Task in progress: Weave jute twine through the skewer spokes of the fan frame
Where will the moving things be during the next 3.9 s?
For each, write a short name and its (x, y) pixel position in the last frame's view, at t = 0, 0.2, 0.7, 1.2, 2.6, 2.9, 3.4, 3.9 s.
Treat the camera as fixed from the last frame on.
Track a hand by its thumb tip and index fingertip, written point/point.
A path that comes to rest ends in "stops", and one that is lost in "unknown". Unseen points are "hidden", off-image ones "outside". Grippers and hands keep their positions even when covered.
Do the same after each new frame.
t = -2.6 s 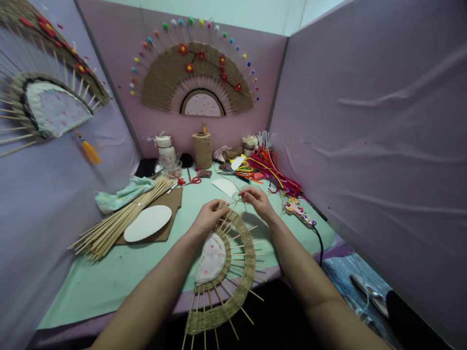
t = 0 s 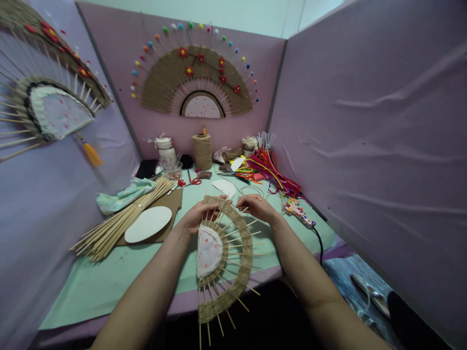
half-woven skewer fan frame: (224, 256) (224, 255) (223, 252) (219, 243) (227, 225) (228, 215) (221, 212) (217, 208)
left hand: (220, 206)/(226, 197) (219, 205)/(226, 196) (212, 200)/(220, 189) (205, 196)/(211, 187) (204, 193)/(209, 189) (219, 202)/(224, 193) (215, 202)/(218, 189) (212, 200)/(213, 186)
right hand: (241, 198)/(239, 206) (241, 198)/(237, 206) (242, 197)/(238, 206) (242, 198)/(239, 201) (241, 196)/(244, 200) (246, 190)/(249, 194) (247, 190)/(244, 194) (251, 188)/(248, 187)

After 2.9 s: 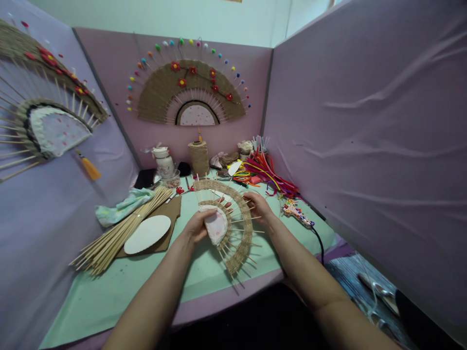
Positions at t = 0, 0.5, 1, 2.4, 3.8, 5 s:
half-woven skewer fan frame: (226, 221) (219, 218) (215, 214) (197, 201) (198, 201) (199, 193)
jute twine strand: (247, 194) (242, 197) (245, 194) (233, 195) (231, 201) (239, 195)
left hand: (216, 208)/(221, 199) (213, 208)/(215, 195) (209, 206)/(210, 192) (187, 198)/(188, 184) (189, 197)/(189, 184) (216, 211)/(219, 196)
right hand: (243, 195)/(246, 198) (243, 194)/(241, 198) (247, 192)/(245, 191) (237, 190)/(232, 195) (235, 197)/(230, 203) (240, 190)/(237, 191)

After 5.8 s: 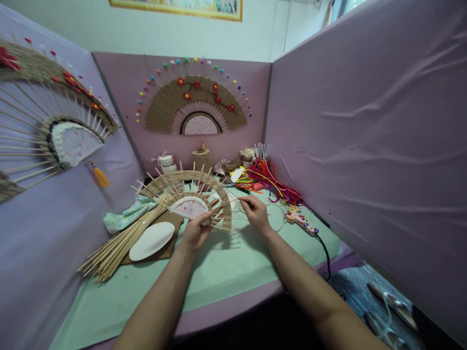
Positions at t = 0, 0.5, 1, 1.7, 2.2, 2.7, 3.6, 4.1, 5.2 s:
half-woven skewer fan frame: (191, 195) (188, 196) (187, 196) (179, 194) (178, 194) (177, 195) (176, 197) (165, 193) (184, 198)
jute twine strand: (239, 200) (234, 206) (233, 209) (230, 207) (229, 206) (227, 208) (228, 213) (226, 213) (232, 215)
left hand: (212, 212)/(213, 197) (207, 209)/(209, 196) (205, 209)/(210, 196) (204, 207)/(202, 193) (203, 207)/(203, 199) unknown
right hand: (242, 201)/(237, 200) (243, 202)/(233, 206) (241, 201)/(231, 208) (232, 212)/(227, 207) (235, 212)/(227, 207) (232, 215)/(225, 208) (234, 207)/(225, 213) (230, 213)/(226, 216) (223, 219)/(222, 222)

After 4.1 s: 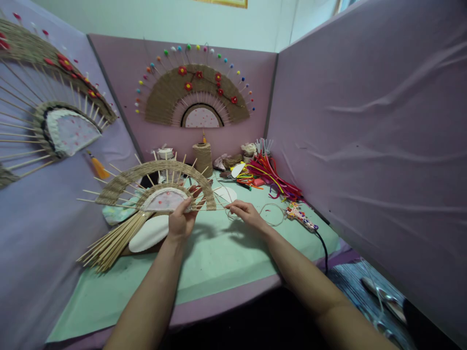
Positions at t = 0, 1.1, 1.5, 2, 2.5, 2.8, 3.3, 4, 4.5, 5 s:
half-woven skewer fan frame: (165, 186) (184, 191) (186, 191) (194, 194) (198, 198) (202, 195) (202, 188) (185, 183) (187, 183) (200, 188)
jute twine strand: (226, 207) (232, 210) (231, 209) (235, 205) (256, 210) (268, 212) (269, 212) (231, 212) (232, 207) (234, 207)
left hand: (191, 197)/(191, 188) (201, 200)/(204, 191) (201, 203)/(206, 192) (206, 205)/(211, 199) (211, 210)/(216, 205) (218, 207)/(221, 206) (223, 214)/(224, 205) (213, 206)/(213, 199) (214, 207)/(215, 200) (221, 211)/(224, 203)

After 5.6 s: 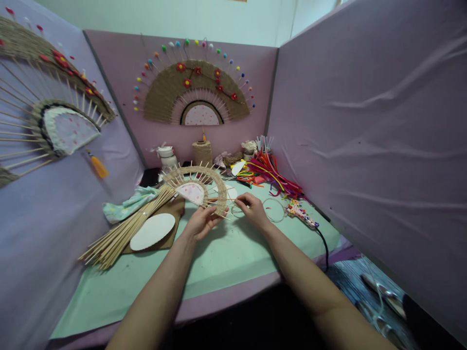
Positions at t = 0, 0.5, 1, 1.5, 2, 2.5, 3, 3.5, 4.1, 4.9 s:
half-woven skewer fan frame: (196, 186) (198, 185) (201, 191) (210, 196) (207, 190) (212, 193) (215, 194) stops
jute twine strand: (236, 204) (239, 202) (236, 203) (236, 205) (237, 203) (241, 203) (240, 202) (243, 199) stops
left hand: (218, 207)/(218, 199) (220, 209)/(221, 201) (221, 214)/(224, 207) (216, 218)/(219, 208) (216, 219)/(219, 209) (214, 222)/(218, 212) (214, 223)/(220, 213) (210, 223)/(217, 214) (205, 226)/(212, 217) (206, 228)/(214, 220)
right hand: (236, 201)/(236, 203) (239, 198)/(239, 201) (235, 200)/(238, 205) (234, 203)/(234, 206) (238, 199)/(241, 202) (241, 198)/(242, 201) (239, 198)/(243, 204) (243, 194)/(244, 198) (248, 192)/(248, 195) (247, 192)/(247, 195)

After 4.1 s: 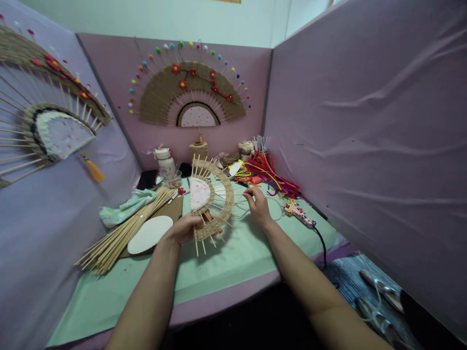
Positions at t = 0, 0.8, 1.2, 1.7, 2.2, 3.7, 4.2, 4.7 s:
half-woven skewer fan frame: (212, 196) (214, 198) (221, 202) (225, 203) (227, 208) (207, 216) stops
jute twine strand: (244, 197) (244, 198) (249, 194) (277, 207) (243, 203) (231, 208) stops
left hand: (202, 228)/(209, 218) (203, 230)/(212, 222) (208, 234)/(217, 227) (212, 233)/(221, 225) (214, 224)/(212, 223) (218, 200)/(216, 202) unknown
right hand: (245, 193)/(245, 196) (244, 193)/(244, 195) (244, 193)/(244, 191) (248, 190)/(248, 190) (239, 189)/(238, 189) (226, 196)/(227, 200) (229, 189)/(228, 192) (227, 188)/(227, 191)

